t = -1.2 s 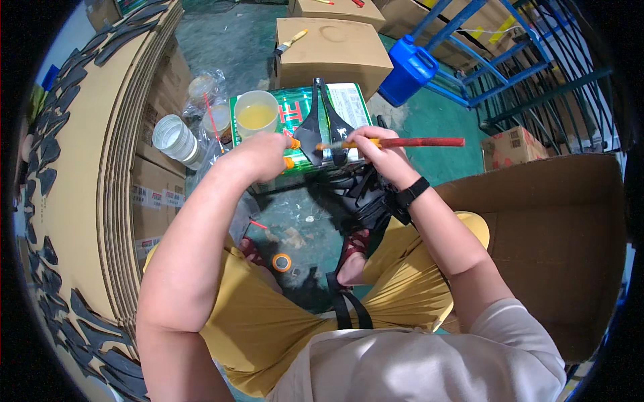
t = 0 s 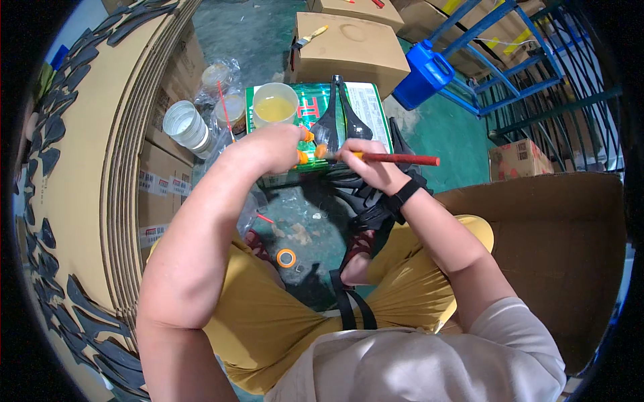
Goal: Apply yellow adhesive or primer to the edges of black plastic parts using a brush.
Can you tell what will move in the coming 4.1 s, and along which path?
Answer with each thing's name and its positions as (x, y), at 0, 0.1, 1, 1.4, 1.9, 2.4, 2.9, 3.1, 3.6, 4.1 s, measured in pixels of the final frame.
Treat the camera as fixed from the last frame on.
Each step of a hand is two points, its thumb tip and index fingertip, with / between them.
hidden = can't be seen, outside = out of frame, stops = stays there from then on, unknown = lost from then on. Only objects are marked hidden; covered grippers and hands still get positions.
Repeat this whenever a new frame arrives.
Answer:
red-handled paintbrush: (380, 157) (386, 151) (384, 137) (390, 157) (399, 144) (450, 121) (497, 112) (498, 108) (512, 112) (515, 119)
pair of curved black plastic parts: (340, 124) (340, 124) (340, 124) (340, 124) (340, 124) (340, 124) (340, 124) (332, 129) (347, 124) (355, 181)
left hand: (289, 158)/(302, 140) (287, 157)/(301, 139) (286, 154)/(295, 135) (288, 155)/(298, 135) (290, 148)/(298, 133) (305, 140)/(306, 121) (325, 61)/(322, 51) (329, 76)/(325, 68) (335, 68)/(332, 62) (311, 180)/(336, 160)
right hand: (344, 155)/(342, 157) (351, 150)/(348, 154) (352, 131)/(350, 134) (361, 150)/(358, 150) (365, 141)/(362, 144) (420, 110)/(410, 119) (488, 91)/(474, 84) (491, 88)/(477, 82) (503, 90)/(490, 81) (506, 91)/(496, 83)

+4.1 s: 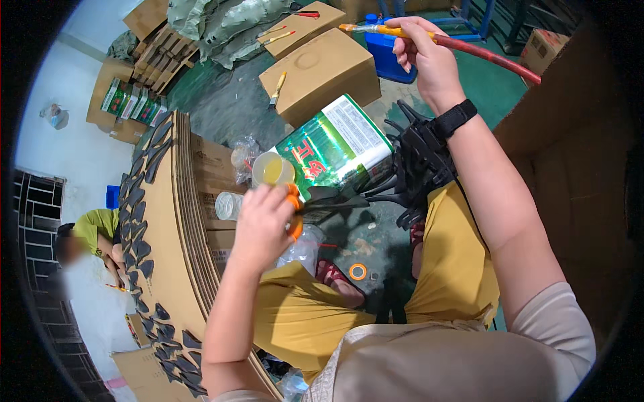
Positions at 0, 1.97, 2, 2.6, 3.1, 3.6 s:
red-handled paintbrush: (443, 40) (358, 61) (357, 61) (354, 66) (353, 71) (350, 73)
pair of curved black plastic parts: (332, 204) (167, 182) stops
left hand: (290, 222)/(292, 205) (128, 207)/(139, 204) (129, 206)/(140, 204) (138, 208)/(143, 207) (147, 208)/(141, 211) (146, 210)/(139, 209)
right hand: (405, 23)/(390, 26) (349, 50)/(343, 59) (349, 50)/(343, 59) unknown

